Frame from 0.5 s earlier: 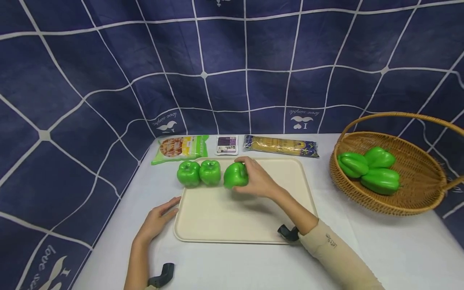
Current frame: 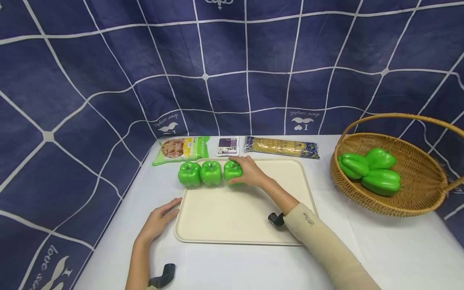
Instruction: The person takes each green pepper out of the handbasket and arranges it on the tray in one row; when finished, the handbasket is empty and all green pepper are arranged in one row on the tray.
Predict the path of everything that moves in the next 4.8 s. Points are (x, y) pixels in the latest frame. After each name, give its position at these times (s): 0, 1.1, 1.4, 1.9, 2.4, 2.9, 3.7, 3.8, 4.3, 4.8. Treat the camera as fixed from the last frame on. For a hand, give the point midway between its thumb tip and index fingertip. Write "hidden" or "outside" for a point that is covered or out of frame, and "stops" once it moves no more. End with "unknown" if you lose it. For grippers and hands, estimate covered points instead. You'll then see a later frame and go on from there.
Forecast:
green bell pepper: (381, 182) (381, 182) (381, 182) (381, 182) (381, 182) (384, 181) (388, 176) (389, 174) (357, 160) (277, 163)
right hand: (226, 171) (228, 168) (246, 166) (321, 152) (380, 166) (384, 176) (386, 175) (388, 172) (350, 157) (268, 162)

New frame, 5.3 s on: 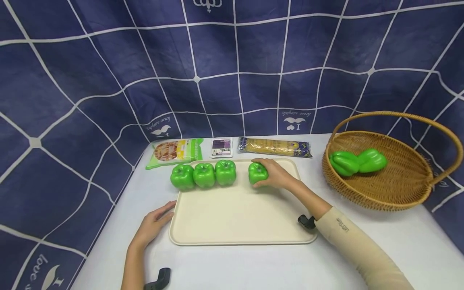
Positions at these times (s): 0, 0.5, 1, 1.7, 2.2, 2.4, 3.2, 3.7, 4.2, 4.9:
green bell pepper: (258, 174) (250, 172) stops
green bell pepper: (344, 164) (344, 164) (344, 164) (344, 164) (344, 164) (344, 162) (355, 162) (339, 163) (293, 166) (278, 177)
right hand: (251, 174) (245, 171) (241, 170) (300, 156) (354, 153) (351, 157) (356, 160) (341, 162) (288, 166) (272, 177)

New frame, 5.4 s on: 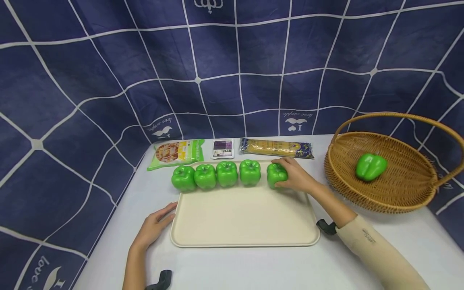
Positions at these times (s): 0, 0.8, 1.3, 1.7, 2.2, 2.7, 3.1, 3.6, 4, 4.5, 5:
green bell pepper: (370, 167) (370, 167) (370, 167) (370, 167) (370, 167) (368, 166) (367, 167) (365, 165) (355, 166) (304, 172) (293, 175)
right hand: (272, 175) (264, 171) (297, 163) (359, 149) (376, 149) (369, 159) (364, 163) (368, 166) (353, 169) (301, 172) (287, 172)

